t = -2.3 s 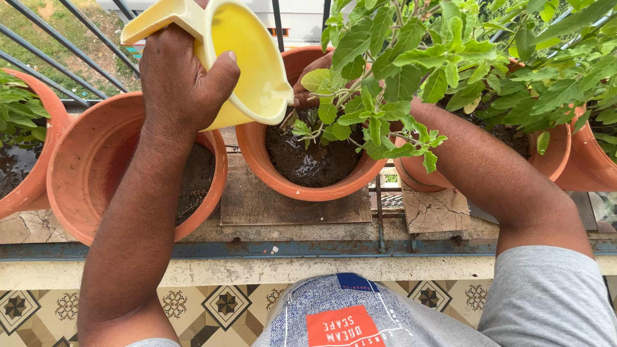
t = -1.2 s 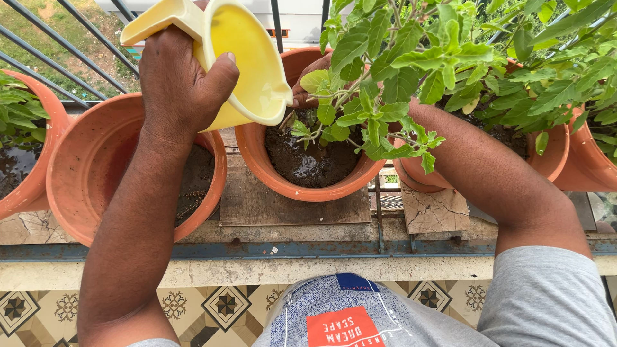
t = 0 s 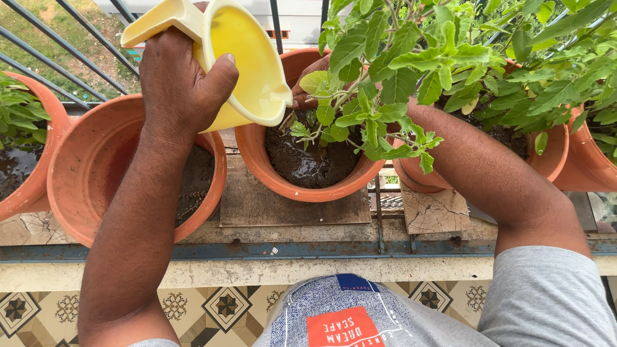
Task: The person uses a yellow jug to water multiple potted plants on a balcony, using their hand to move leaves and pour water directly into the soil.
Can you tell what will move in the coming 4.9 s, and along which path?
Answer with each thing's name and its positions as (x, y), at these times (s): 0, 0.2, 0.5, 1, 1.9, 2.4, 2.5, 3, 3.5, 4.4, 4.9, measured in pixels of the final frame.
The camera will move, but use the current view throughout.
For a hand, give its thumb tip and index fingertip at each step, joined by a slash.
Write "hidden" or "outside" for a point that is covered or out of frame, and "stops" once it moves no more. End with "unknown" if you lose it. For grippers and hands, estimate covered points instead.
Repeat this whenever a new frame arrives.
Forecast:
right hand: (318, 74)/(299, 84) (321, 73)/(301, 84) (315, 94)/(300, 85) (320, 67)/(302, 85) unknown

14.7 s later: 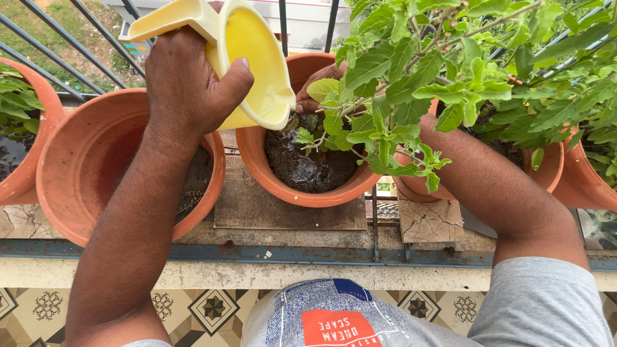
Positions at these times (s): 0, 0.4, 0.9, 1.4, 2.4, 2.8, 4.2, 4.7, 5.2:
yellow plastic jug: (239, 67) (242, 68) (240, 69) (239, 69) (241, 70) (242, 70) hidden hidden outside
right hand: (333, 97)/(321, 99) (333, 98)/(322, 101) (333, 99)/(322, 101) (333, 102)/(324, 103) (330, 105)/(322, 105) (328, 105)/(321, 106) (307, 88)/(306, 81) (302, 85)/(301, 75) (343, 115)/(346, 97)

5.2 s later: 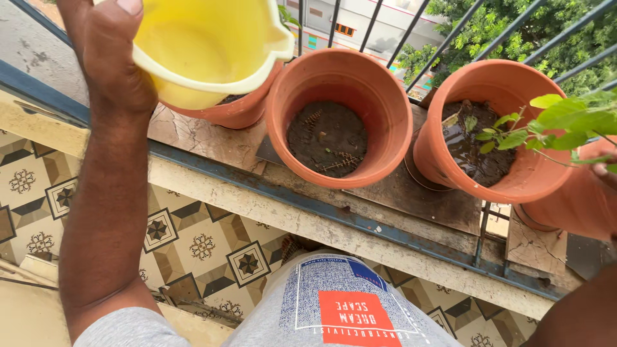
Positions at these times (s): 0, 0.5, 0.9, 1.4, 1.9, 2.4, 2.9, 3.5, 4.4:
yellow plastic jug: (201, 40) (135, 27) (228, 49) (271, 63) (270, 49) (278, 47) (286, 46) (291, 50) (299, 53)
left hand: (126, 8)/outside (81, 22)/outside (183, 52)/outside (242, 65)/(256, 3) (240, 47)/outside (251, 49)/outside (274, 43)/outside (288, 55)/outside (292, 65)/(299, 8)
right hand: (532, 128)/(540, 114) (475, 187)/(487, 168) (402, 131)/(407, 121) outside/(397, 318) outside/(396, 326) outside/(406, 311) (349, 111)/(349, 103) (332, 103)/(335, 96) (335, 106)/(336, 100)

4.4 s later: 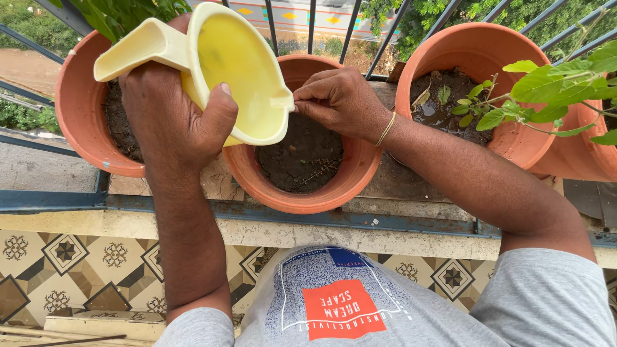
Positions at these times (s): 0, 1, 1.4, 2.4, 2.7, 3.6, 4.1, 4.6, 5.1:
yellow plastic jug: (228, 77) (236, 88) (239, 92) (233, 77) (233, 74) (236, 74) stops

